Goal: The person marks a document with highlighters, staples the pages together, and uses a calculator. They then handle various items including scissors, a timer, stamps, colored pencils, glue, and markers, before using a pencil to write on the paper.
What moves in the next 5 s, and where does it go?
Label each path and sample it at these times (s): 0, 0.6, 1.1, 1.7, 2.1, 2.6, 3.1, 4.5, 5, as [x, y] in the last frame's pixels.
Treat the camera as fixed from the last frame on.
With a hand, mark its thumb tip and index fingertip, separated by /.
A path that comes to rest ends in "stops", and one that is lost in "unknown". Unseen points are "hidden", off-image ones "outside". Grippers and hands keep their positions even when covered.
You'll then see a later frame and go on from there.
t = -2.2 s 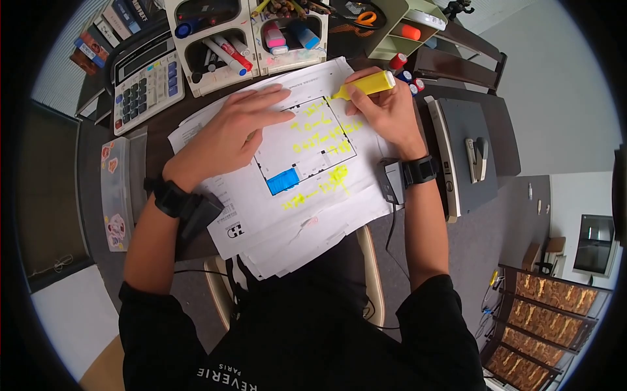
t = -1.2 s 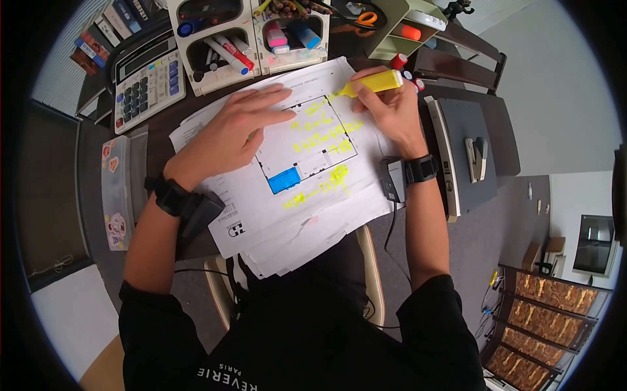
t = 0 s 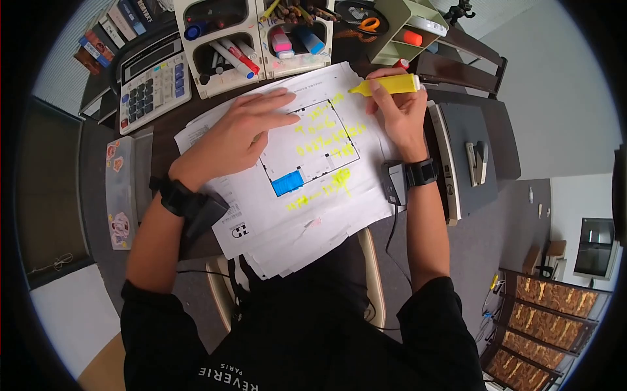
yellow highlighter: [388, 85] [383, 80] [373, 87] [380, 85] [380, 90] [354, 112] [359, 106] [383, 87] [377, 89]
right hand: [370, 84]/[369, 79] [374, 84]/[366, 67] [360, 92]/[356, 82] [366, 83]/[363, 79] [363, 89]/[361, 84] [337, 118]/[333, 107] [343, 110]/[341, 104] [366, 86]/[365, 82] [363, 89]/[361, 84]

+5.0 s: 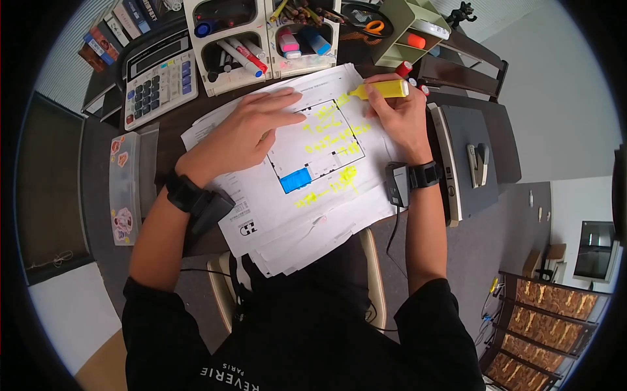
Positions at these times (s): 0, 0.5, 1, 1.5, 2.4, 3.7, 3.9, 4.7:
yellow highlighter: [382, 90] [382, 88] [389, 87] [385, 87] [388, 88] [340, 71] [293, 71] [336, 62]
translucent yellowish highlighter cap: hidden hidden hidden hidden hidden hidden [264, 101] [280, 114]
right hand: [368, 90]/[366, 85] [368, 89]/[367, 86] [373, 87]/[371, 85] [372, 85]/[370, 81] [374, 86]/[372, 84] [344, 60]/[323, 61] [296, 67]/[289, 66] [333, 57]/[326, 60]

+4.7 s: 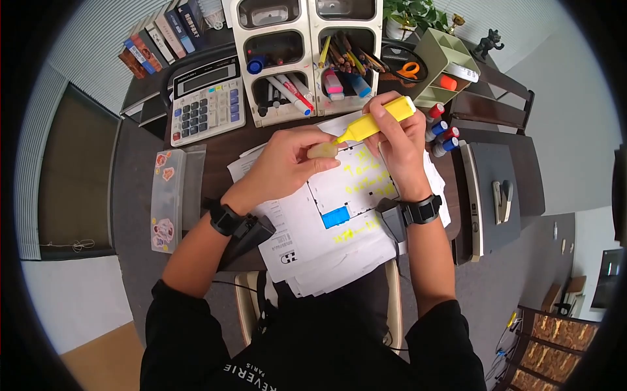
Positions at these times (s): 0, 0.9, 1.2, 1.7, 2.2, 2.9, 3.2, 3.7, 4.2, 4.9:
yellow highlighter: [378, 118] [350, 143] [343, 148] [345, 152] [361, 145] stops
translucent yellowish highlighter cap: [322, 151] [305, 149] [306, 150] [308, 153] [340, 148] stops
pink highlighter: [333, 86] [333, 86] [333, 86] [333, 86] [333, 86] [340, 86] [357, 118] [336, 165] [335, 117] [371, 138]
translucent pinkish highlighter cap: hidden hidden hidden hidden hidden [330, 80] [390, 99] [345, 122] [312, 139] [320, 147]
left hand: [333, 168]/[334, 154] [332, 155]/[327, 143] [336, 158]/[327, 145] [338, 162]/[328, 150] [313, 131]/[317, 120] [310, 129]/[314, 120] [308, 127]/[313, 117] [327, 158]/[335, 125] [331, 146]/[325, 132] [341, 157]/[326, 179]
right hand: [375, 107]/[368, 109] [341, 139]/[331, 133] [339, 131]/[336, 135] [342, 136]/[340, 138] [381, 116]/[375, 109] [345, 125]/[334, 100] [377, 112]/[387, 103] [344, 121]/[350, 105] [353, 128]/[344, 110] [351, 143]/[339, 141]

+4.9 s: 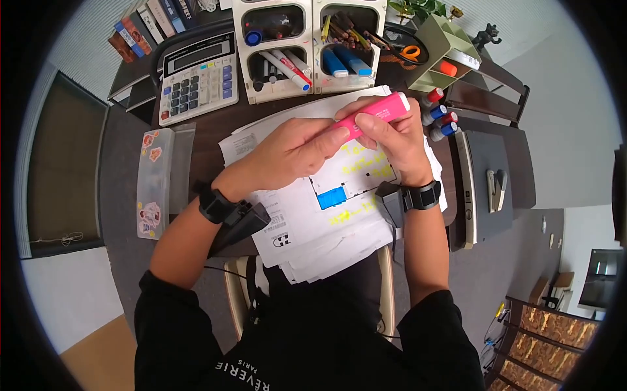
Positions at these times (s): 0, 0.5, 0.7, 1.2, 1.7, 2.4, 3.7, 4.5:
pink highlighter: [374, 114] [373, 108] [373, 110] [410, 96] [412, 94] [391, 92] [345, 140] [347, 138]
translucent pinkish highlighter cap: [320, 123] [325, 129] [328, 133] [317, 129] [305, 126] [302, 132] [297, 129] [297, 129]
left hand: [343, 132]/[326, 156] [349, 138]/[338, 137] [350, 137]/[329, 157] [322, 110]/[320, 151] [308, 106]/[314, 132] [307, 147]/[295, 140] [305, 148]/[297, 134] [306, 146]/[297, 133]
right hand: [355, 118]/[341, 116] [356, 103]/[343, 108] [358, 105]/[346, 112] [427, 84]/[390, 84] [431, 80]/[392, 79] [390, 86]/[371, 89] [328, 148]/[326, 142] [331, 146]/[329, 141]

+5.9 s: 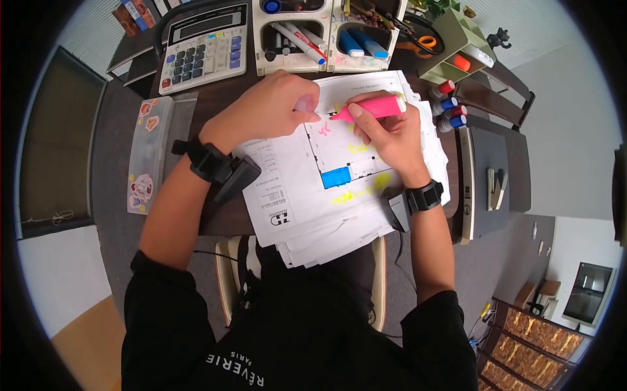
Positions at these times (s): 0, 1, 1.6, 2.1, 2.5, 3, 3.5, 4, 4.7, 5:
pink highlighter: [371, 109] [430, 93] [459, 120] [464, 124] [466, 122] [452, 121] [453, 102] [434, 98] [434, 103] [425, 104]
left hand: [313, 120]/[305, 108] [313, 119]/[304, 108] [315, 119]/[306, 109] [313, 120]/[304, 109] [314, 120]/[304, 110] [314, 120]/[305, 109] [314, 120]/[306, 110] [314, 120]/[304, 110] [329, 108]/[321, 99] [327, 109]/[323, 101]
right hand: [352, 113]/[349, 108] [445, 112]/[423, 79] [499, 134]/[448, 113] [499, 146]/[454, 116] [496, 149]/[456, 112] [480, 122]/[446, 99] [466, 111]/[446, 83] [442, 102]/[424, 77] [439, 101]/[415, 91] [427, 104]/[415, 86]

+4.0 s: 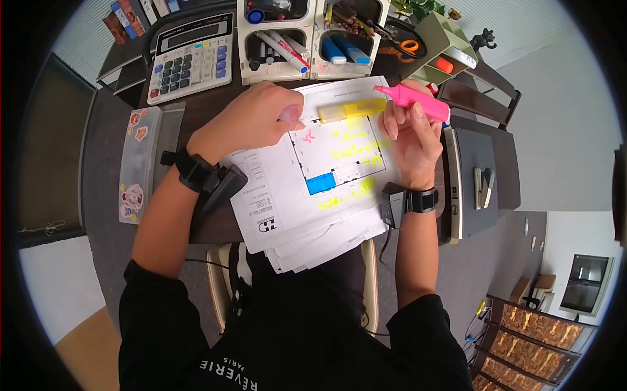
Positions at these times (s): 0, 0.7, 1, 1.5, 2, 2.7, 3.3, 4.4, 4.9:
pink highlighter: [414, 102] [414, 106] [405, 108] [411, 117] [403, 110] [388, 109] [390, 117] [367, 121] [369, 118]
translucent pinkish highlighter cap: [289, 114] [290, 102] stops
left hand: [298, 127]/[288, 118] [312, 115]/[303, 107] [310, 116]/[306, 108] [310, 117]/[308, 110] [309, 116]/[307, 109] [310, 116]/[309, 109] [311, 117]/[308, 110] [307, 114]/[303, 108] [307, 115]/[303, 108]
right hand: [422, 105]/[404, 81] [419, 104]/[395, 96] [407, 108]/[396, 91] [419, 126]/[399, 105] [415, 115]/[392, 98] [389, 114]/[374, 97] [402, 122]/[376, 109] [345, 127]/[343, 121] [351, 121]/[350, 120]

